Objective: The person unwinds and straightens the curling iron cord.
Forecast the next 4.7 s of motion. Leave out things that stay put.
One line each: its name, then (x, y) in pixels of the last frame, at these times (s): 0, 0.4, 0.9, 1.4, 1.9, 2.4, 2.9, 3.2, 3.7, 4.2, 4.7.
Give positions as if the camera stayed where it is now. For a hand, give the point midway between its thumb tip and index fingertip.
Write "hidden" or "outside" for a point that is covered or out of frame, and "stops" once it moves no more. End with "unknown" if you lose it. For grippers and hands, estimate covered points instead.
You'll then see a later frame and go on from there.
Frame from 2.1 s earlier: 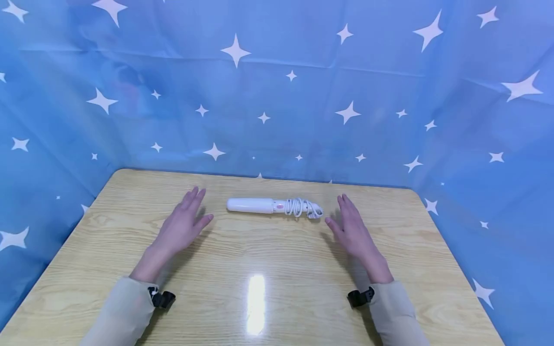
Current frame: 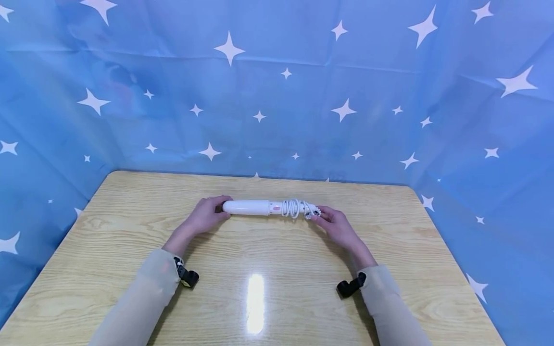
white curling iron with cord: (267, 208) (267, 208) (265, 207) (266, 206) (264, 209) (267, 209) (264, 211) (264, 211) (263, 210) (260, 212) (255, 209)
left hand: (239, 207) (236, 209) (229, 208) (230, 207) (230, 208) (232, 208) (228, 209) (229, 209) (228, 208) (229, 210) (224, 207)

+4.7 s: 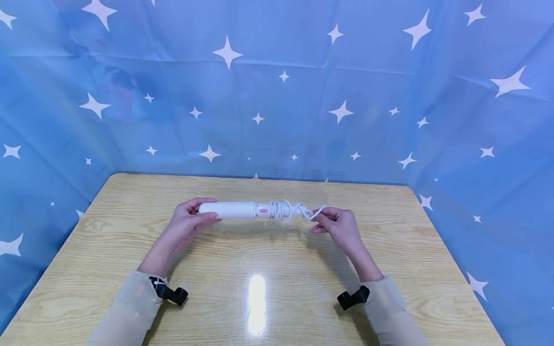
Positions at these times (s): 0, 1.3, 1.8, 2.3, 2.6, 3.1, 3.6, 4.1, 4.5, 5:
white curling iron with cord: (255, 210) (246, 206) (246, 208) (247, 208) (249, 208) (248, 210) (249, 209) (246, 208) stops
left hand: (223, 208) (214, 206) (214, 206) (215, 206) (216, 207) (215, 207) (214, 206) (212, 206) stops
right hand: (321, 215) (338, 223) (353, 219) (343, 223) (329, 219) (317, 220) (322, 222) (339, 218) (343, 222) (339, 229)

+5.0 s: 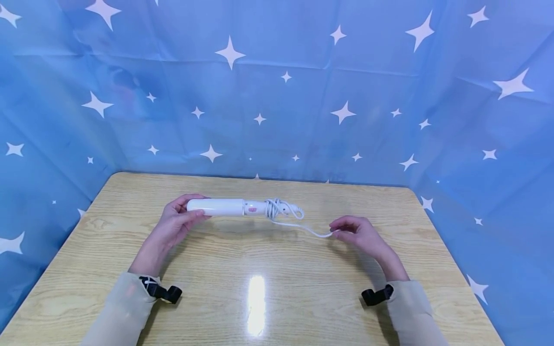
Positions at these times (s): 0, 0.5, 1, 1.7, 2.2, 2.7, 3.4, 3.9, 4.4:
right hand: (340, 230) (327, 226) (317, 222) (308, 232) (319, 226) (344, 215) (345, 221) (339, 217) (326, 218)

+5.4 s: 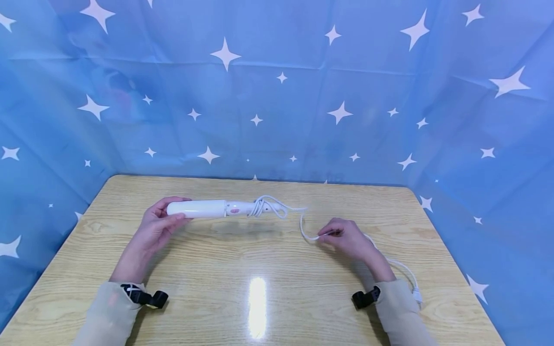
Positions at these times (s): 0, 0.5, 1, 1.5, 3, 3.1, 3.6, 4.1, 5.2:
white curling iron with cord: (225, 208) (222, 206) (222, 210) (222, 212) (219, 212) (216, 210) (208, 205) (212, 206) (215, 209)
left hand: (189, 208) (184, 208) (184, 209) (184, 211) (180, 212) (179, 211) (170, 208) (173, 208) (174, 210)
right hand: (325, 238) (345, 229) (346, 224) (331, 206) (327, 215) (331, 216) (343, 216) (339, 216) (303, 215)

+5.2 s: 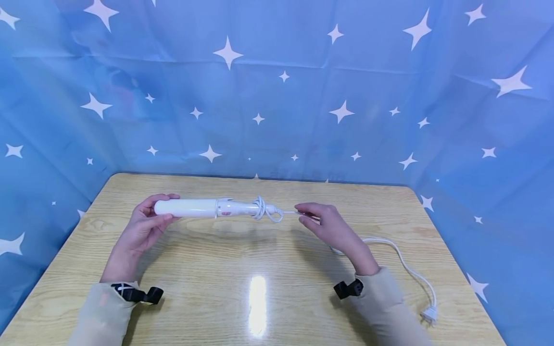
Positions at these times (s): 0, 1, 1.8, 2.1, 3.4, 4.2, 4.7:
white curling iron with cord: (217, 208) (215, 210) (210, 207) (212, 206) (216, 211) (205, 207) (204, 209)
left hand: (177, 209) (174, 211) (169, 212) (171, 210) (176, 212) (164, 211) (162, 212)
right hand: (304, 214) (318, 213) (337, 210) (335, 214) (295, 223) (326, 217) (323, 226)

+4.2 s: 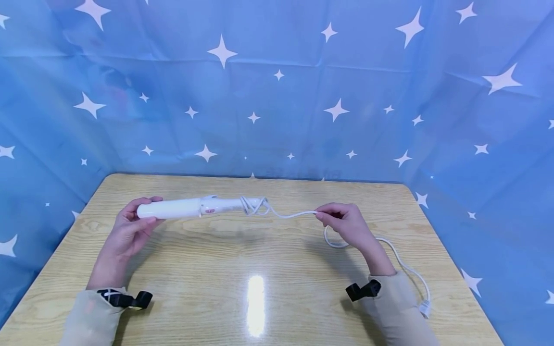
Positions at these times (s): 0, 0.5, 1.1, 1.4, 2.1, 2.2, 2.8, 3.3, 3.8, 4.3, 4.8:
right hand: (322, 215) (319, 224) (306, 226) (301, 218) (284, 227) (284, 230) (303, 221) (329, 212) (328, 215) (319, 222) (309, 220)

